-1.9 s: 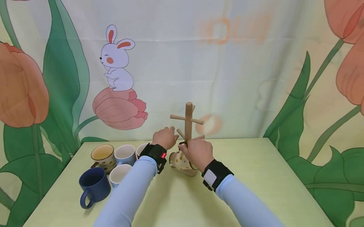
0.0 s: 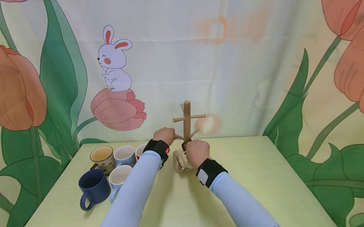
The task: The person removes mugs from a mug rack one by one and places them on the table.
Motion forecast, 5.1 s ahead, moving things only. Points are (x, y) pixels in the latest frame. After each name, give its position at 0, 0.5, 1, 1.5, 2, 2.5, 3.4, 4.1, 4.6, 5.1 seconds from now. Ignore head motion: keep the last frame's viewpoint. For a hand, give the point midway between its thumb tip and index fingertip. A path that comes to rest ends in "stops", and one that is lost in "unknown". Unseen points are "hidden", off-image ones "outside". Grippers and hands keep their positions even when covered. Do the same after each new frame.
cream spotted mug with brown handle: (187, 161) (190, 158) (192, 157) (193, 155) (194, 153) (194, 152) (196, 150) stops
left hand: (172, 134) (172, 135) (171, 137) (170, 138) (171, 139) (172, 140) (169, 144) (171, 160) (172, 166) (170, 169)
right hand: (184, 147) (186, 147) (189, 145) (191, 144) (192, 143) (195, 141) (197, 141) (200, 146) (198, 144) (192, 144)

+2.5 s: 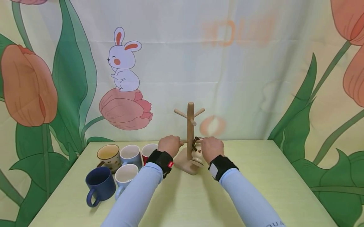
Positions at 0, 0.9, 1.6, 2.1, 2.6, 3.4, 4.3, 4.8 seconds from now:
cream spotted mug with brown handle: (199, 153) (201, 151) (201, 151) (202, 151) (202, 151) (202, 151) (209, 150) (216, 151)
left hand: (177, 141) (174, 145) (176, 161) (177, 166) (175, 170) stops
right hand: (200, 142) (202, 143) (205, 147) (203, 145) (197, 145) (195, 144) (201, 144) (208, 145)

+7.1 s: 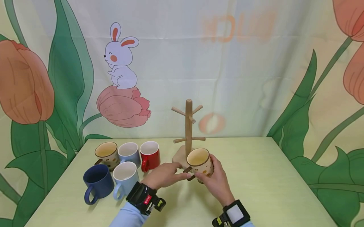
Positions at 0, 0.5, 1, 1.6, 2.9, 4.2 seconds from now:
cream spotted mug with brown handle: (200, 165) (195, 166) (195, 167) (188, 166) (157, 169) (153, 171)
left hand: (183, 166) (186, 168) (185, 169) (179, 166) (153, 168) (150, 173)
right hand: (196, 157) (191, 159) (191, 159) (192, 159) (200, 159) (198, 165)

